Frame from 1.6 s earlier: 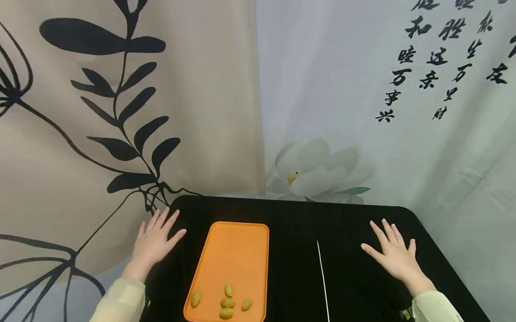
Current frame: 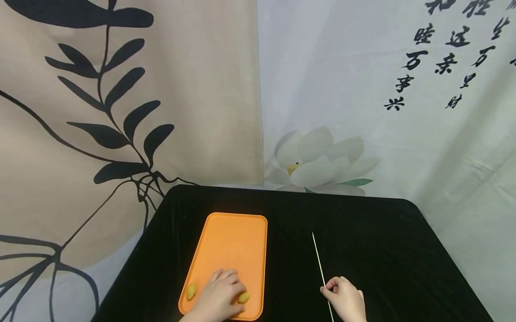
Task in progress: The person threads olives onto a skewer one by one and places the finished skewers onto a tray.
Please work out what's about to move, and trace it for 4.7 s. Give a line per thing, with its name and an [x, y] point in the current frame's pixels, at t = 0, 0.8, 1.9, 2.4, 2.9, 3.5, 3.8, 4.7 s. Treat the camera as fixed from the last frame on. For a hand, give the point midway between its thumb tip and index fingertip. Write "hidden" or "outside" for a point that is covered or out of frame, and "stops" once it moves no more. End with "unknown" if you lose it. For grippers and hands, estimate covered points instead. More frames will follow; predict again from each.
wooden skewer: [323, 278] [340, 258] [328, 264] [320, 269] [320, 269] [318, 270] [317, 270] [314, 274]
green olive: [244, 297] [240, 282] [250, 259] [250, 255] [251, 256] [253, 257] [253, 258] [254, 264]
left hand: [242, 302] [240, 283] [249, 257] [248, 249] [251, 255] [250, 258] [249, 259] [253, 265]
right hand: [319, 289] [342, 276] [349, 273] [341, 275] [341, 276] [340, 276] [339, 275] [337, 280]

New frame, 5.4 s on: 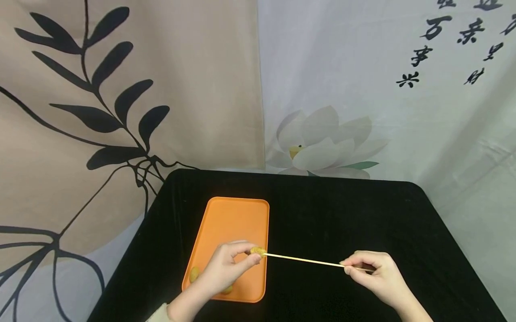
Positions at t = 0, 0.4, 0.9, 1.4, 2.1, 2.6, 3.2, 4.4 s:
wooden skewer: [314, 262] [314, 261] [311, 260] [307, 258] [304, 255] [305, 255] [297, 252] [276, 246]
green olive: [258, 253] [260, 253] [261, 253] [261, 250] [258, 243] [258, 243] [262, 244] [264, 243]
left hand: [257, 256] [259, 257] [261, 257] [262, 253] [259, 244] [261, 244] [264, 245] [266, 243]
right hand: [340, 268] [338, 267] [337, 266] [333, 263] [328, 264] [328, 264] [320, 263] [299, 260]

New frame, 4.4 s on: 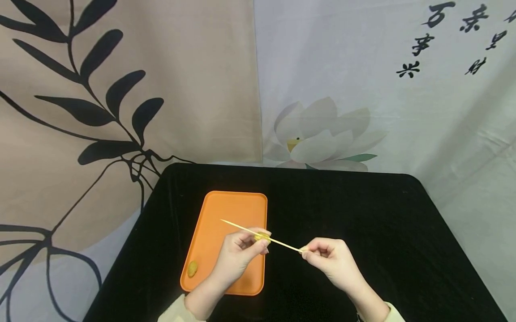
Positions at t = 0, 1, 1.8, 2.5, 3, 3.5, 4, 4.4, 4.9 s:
wooden skewer: [274, 241] [274, 240] [274, 237] [273, 240] [310, 244] [314, 244] [314, 245] [316, 258] [316, 260]
green olive: [262, 238] [272, 241] [282, 242] [286, 245] [319, 248] [323, 251] [325, 251] [326, 261] [327, 263]
green olive: hidden [226, 259] [226, 259] [226, 259] [226, 259] [231, 249] [246, 248] [250, 251] [251, 251]
left hand: [264, 238] [272, 241] [284, 242] [288, 245] [226, 250] [230, 250] [246, 246] [251, 250] [252, 252]
right hand: [297, 255] [297, 255] [299, 251] [299, 251] [327, 255] [333, 256] [335, 256] [337, 265] [339, 265]

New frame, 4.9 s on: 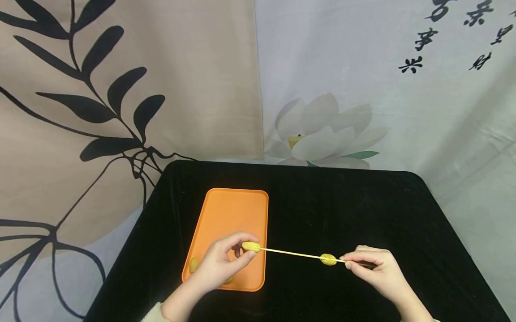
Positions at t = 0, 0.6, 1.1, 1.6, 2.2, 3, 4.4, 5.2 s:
wooden skewer: [317, 257] [313, 261] [310, 263] [304, 263] [296, 263] [289, 261] [294, 253] [310, 249]
green olive: [328, 259] [324, 263] [322, 267] [316, 267] [307, 268] [301, 266] [306, 259] [321, 255]
green olive: [252, 247] [254, 250] [262, 256] [266, 258] [270, 259] [277, 260] [290, 253] [305, 249]
left hand: [253, 248] [256, 253] [262, 259] [266, 260] [269, 260] [276, 261] [262, 259] [225, 266]
right hand: [339, 262] [336, 265] [334, 268] [327, 269] [319, 268] [311, 268] [316, 263] [329, 260]

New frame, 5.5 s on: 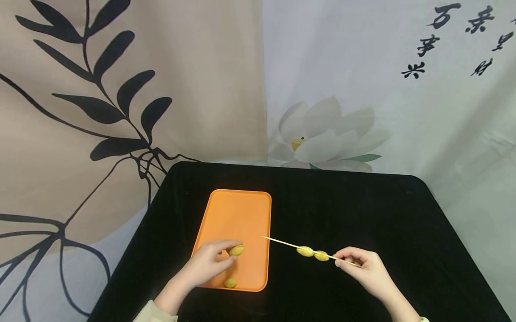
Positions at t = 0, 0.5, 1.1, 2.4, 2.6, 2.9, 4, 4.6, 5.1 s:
wooden skewer: [311, 251] [305, 255] [303, 254] [303, 259] [302, 260] [300, 260] [293, 261] [288, 263] [289, 263]
green olive: [321, 256] [317, 258] [315, 257] [315, 262] [314, 263] [313, 263] [304, 266] stops
green olive: [305, 251] [300, 256] [298, 255] [298, 260] [297, 261] [295, 262] [288, 264] stops
green olive: [236, 250] [241, 247] [241, 244] [250, 254] [253, 255] [253, 256] [263, 259] [267, 260] [269, 261]
left hand: [236, 251] [239, 249] [239, 244] [248, 254] [250, 256] [251, 256] [260, 261] [264, 263] [265, 263]
right hand: [330, 260] [327, 261] [324, 259] [325, 264] [324, 265] [322, 266] [313, 268] stops

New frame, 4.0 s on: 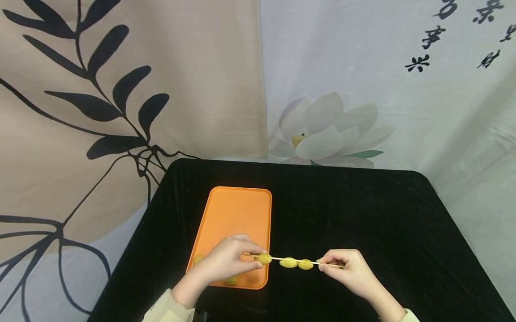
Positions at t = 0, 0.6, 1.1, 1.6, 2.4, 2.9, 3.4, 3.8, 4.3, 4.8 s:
wooden skewer: [293, 260] [289, 262] [289, 261] [295, 254] [305, 252] [312, 247] [312, 244] [313, 245] [313, 246] [309, 248]
green olive: [305, 265] [301, 265] [302, 265] [307, 259] [314, 256] [322, 253] [324, 249] [324, 250] [324, 251] [320, 253]
green olive: [289, 263] [284, 263] [285, 263] [290, 256] [298, 252] [307, 248] [306, 244] [307, 245] [306, 246] [302, 248]
green olive: [263, 259] [267, 260] [269, 260] [274, 251] [282, 248] [290, 242] [289, 237] [289, 240] [288, 241] [284, 244]
green olive: [231, 281] [231, 281] [231, 281] [231, 281] [231, 281] [233, 265] [238, 241] [245, 239] stops
left hand: [260, 260] [264, 262] [265, 262] [257, 250] [230, 256] [232, 265] [236, 234] [244, 238] [240, 231] [240, 230]
right hand: [314, 266] [309, 267] [310, 267] [316, 261] [323, 259] [331, 257] [334, 253] [335, 254] [335, 253] [331, 255]

